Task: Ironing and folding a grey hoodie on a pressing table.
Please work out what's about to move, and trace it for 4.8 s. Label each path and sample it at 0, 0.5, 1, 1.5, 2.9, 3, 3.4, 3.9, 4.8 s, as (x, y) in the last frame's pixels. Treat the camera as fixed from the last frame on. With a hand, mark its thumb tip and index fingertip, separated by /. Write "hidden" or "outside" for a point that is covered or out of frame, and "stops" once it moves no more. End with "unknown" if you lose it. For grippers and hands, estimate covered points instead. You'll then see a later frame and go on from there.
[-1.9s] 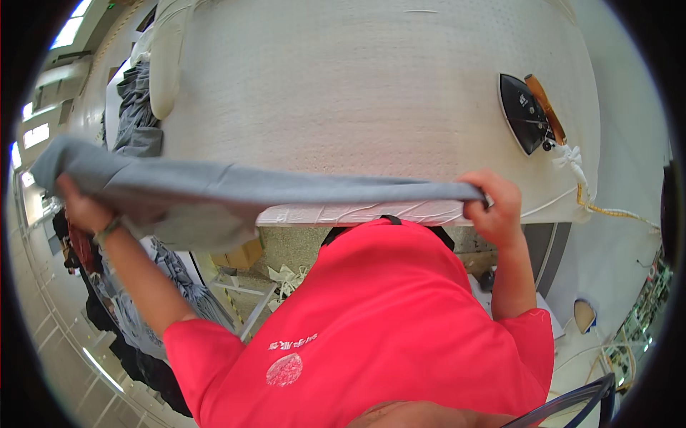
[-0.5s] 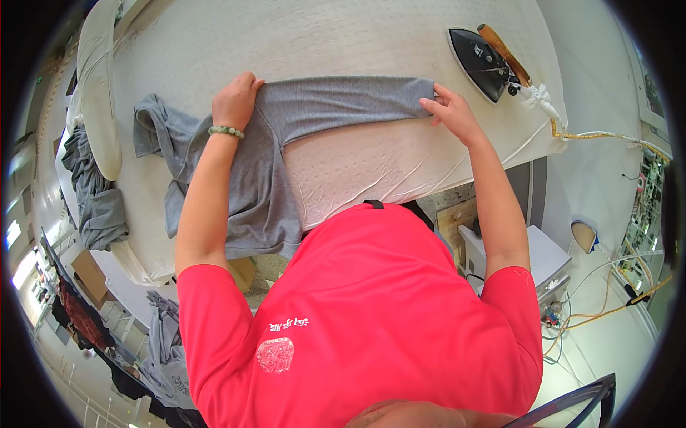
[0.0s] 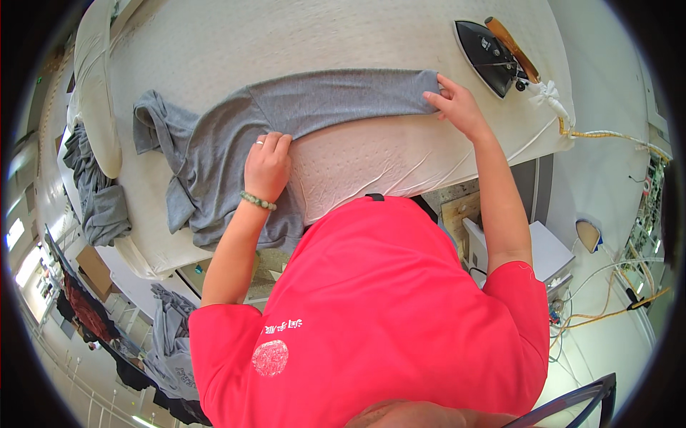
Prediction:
grey hoodie with MERCI print: (236, 155) (250, 155) (249, 147) (250, 157) (251, 175) (251, 175) (251, 178) (253, 174) (238, 166)
black steam iron with wooden handle: (493, 57) (493, 57) (493, 57) (493, 57) (439, 80) (444, 83) (453, 107) (401, 120) (296, 126)
left hand: (284, 152)/(288, 139) (328, 136)/(333, 127) (359, 135)/(363, 118) (419, 132)/(423, 112) (427, 134)/(430, 111) (428, 134)/(430, 112) (409, 125)/(407, 114) (318, 143)/(317, 131) (204, 177)/(190, 173)
right hand: (424, 97)/(434, 78) (407, 105)/(413, 83) (429, 94)/(435, 84) (434, 98)/(436, 78) (444, 68)/(445, 56) (447, 71)/(447, 60) (457, 101)/(458, 88) (405, 119)/(413, 101) (307, 126)/(319, 100)

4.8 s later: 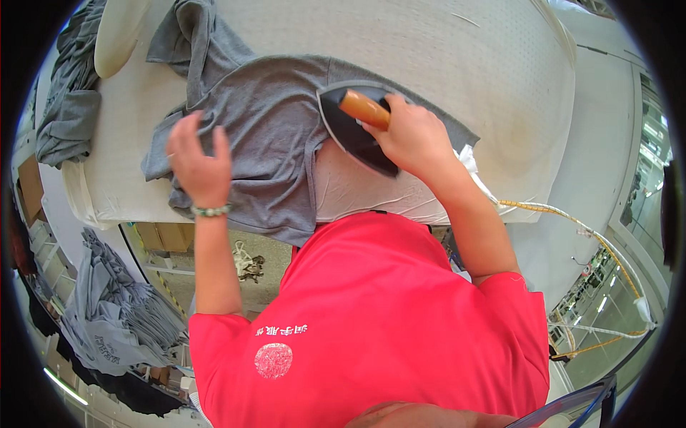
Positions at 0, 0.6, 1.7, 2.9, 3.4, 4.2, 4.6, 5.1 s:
grey hoodie with MERCI print: (273, 134) (271, 127) (367, 164) (390, 171) (372, 168) (462, 112) (392, 173) (568, 204)
black steam iron with wooden handle: (362, 124) (503, 144) (520, 151) stops
left hand: (225, 127)/(210, 115) (192, 110)/(175, 102) (313, 172)/(311, 155) (341, 182)/(330, 172) (329, 268)/(324, 265) unknown
right hand: (371, 129)/(389, 110) (511, 139)/(516, 140) (484, 169)/(486, 155) (482, 147)/(484, 140) (373, 90)/(354, 77) (599, 243)/(608, 225) (515, 262)/(520, 252) (555, 301)/(569, 303)

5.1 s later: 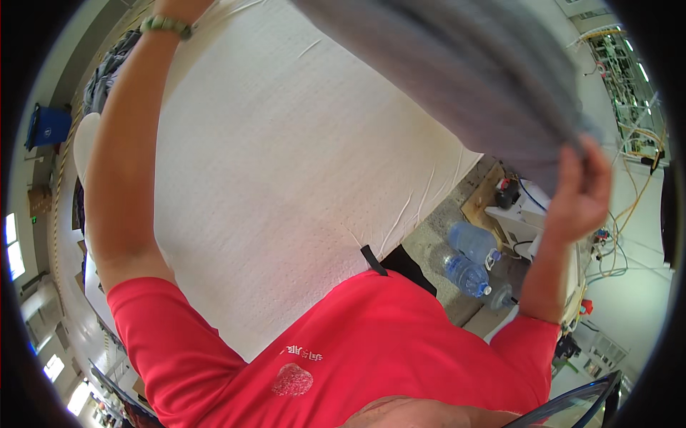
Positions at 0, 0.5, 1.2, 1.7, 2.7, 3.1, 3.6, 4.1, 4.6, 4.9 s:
grey hoodie with MERCI print: (482, 75) (314, 154) (314, 162) (305, 156) (310, 159) (302, 161) (320, 142) (320, 134) (333, 140) (336, 140)
left hand: outside (211, 161)/(214, 149) (275, 200)/(262, 178) (199, 303)/(194, 299) (314, 292)/(312, 293) (178, 274)/(180, 276) (316, 62)/(330, 53) (237, 82)/(240, 78) (213, 102)/(224, 90) (208, 97)/(222, 85)
right hand: (562, 152)/(575, 138) (323, 265)/(310, 258) (314, 268)/(312, 260) (396, 174)/(393, 163) (403, 144)/(401, 138) (409, 151)/(409, 144) (411, 160)/(418, 152) (422, 175)/(420, 169) (424, 167)/(425, 164) (422, 175)/(427, 168)

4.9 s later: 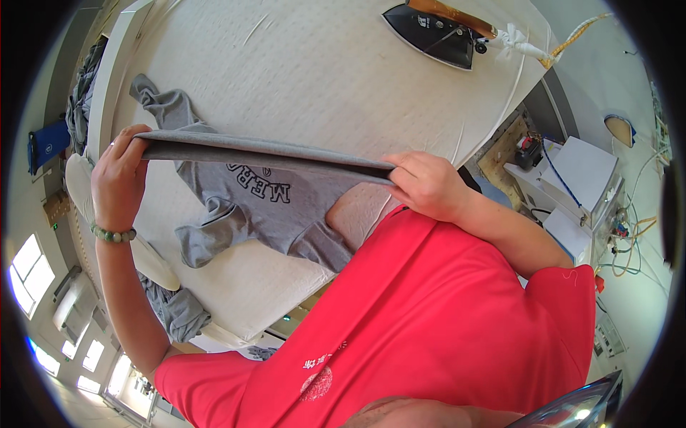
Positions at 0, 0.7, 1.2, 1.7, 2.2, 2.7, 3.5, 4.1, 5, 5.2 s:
grey hoodie with MERCI print: (273, 171) (264, 171) (268, 164) (273, 162) (265, 160) (290, 147) (281, 141) (274, 144) (264, 139) (265, 139)
left hand: (141, 154)/(146, 140) (148, 120)/(152, 107) (152, 109)/(157, 98) (151, 116)/(160, 101) (160, 90)/(164, 76) (261, 25)/(260, 23) (252, 42)/(238, 48) (220, 104)/(216, 95) (320, 68)/(289, 42) (321, 69)/(288, 43)
right hand: (396, 183)/(400, 178) (397, 203)/(392, 197) (402, 191)/(397, 183) (402, 174)/(404, 168) (392, 174)/(396, 163) (402, 160)/(407, 163) (277, 69)/(265, 41) (277, 80)/(268, 37) (307, 43)/(308, 35) (304, 42)/(303, 38)

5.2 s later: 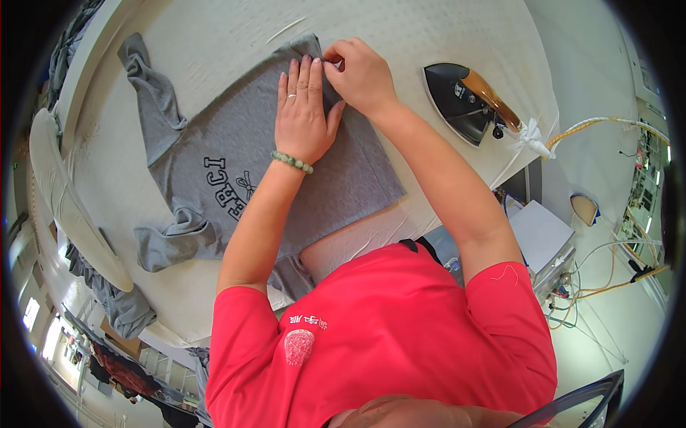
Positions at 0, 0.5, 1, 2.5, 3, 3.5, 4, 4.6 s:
grey hoodie with MERCI print: (257, 160) (252, 161) (267, 174) (265, 181) (271, 223) (249, 225) (230, 210) (259, 198)
left hand: (339, 101)/(317, 62) (331, 88)/(310, 54) (363, 122)/(344, 87) (326, 255)/(315, 249) (251, 264)/(256, 266) (255, 265)/(256, 270) (254, 266)/(244, 266) (262, 269)/(256, 267)
right hand: (330, 64)/(331, 58) (328, 55)/(334, 56) (388, 180)/(390, 165) (356, 226)/(329, 203) (220, 251)/(216, 256) (214, 233)/(214, 231) (215, 235)/(208, 236) (297, 245)/(295, 239)

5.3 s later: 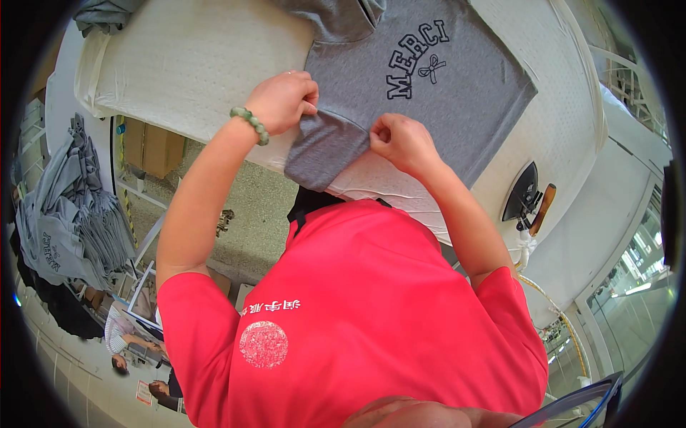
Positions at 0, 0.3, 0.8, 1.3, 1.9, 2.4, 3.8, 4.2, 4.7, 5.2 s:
grey hoodie with MERCI print: (429, 80) (428, 81) (426, 78) (423, 80) (428, 77) (424, 81) (425, 68) (426, 73) (427, 66) (428, 75)
left hand: (311, 108)/(308, 103) (313, 108)/(306, 106) (314, 104)/(296, 96) (300, 165)/(289, 160) (310, 100)/(304, 102) (300, 107)/(292, 105) outside outside outside outside
right hand: (373, 140)/(376, 136) (368, 131)/(371, 126) (350, 123)/(356, 115) (309, 99)/(304, 57) (315, 88)/(304, 56) (379, 152)/(367, 132) outside outside outside (392, 0)/outside

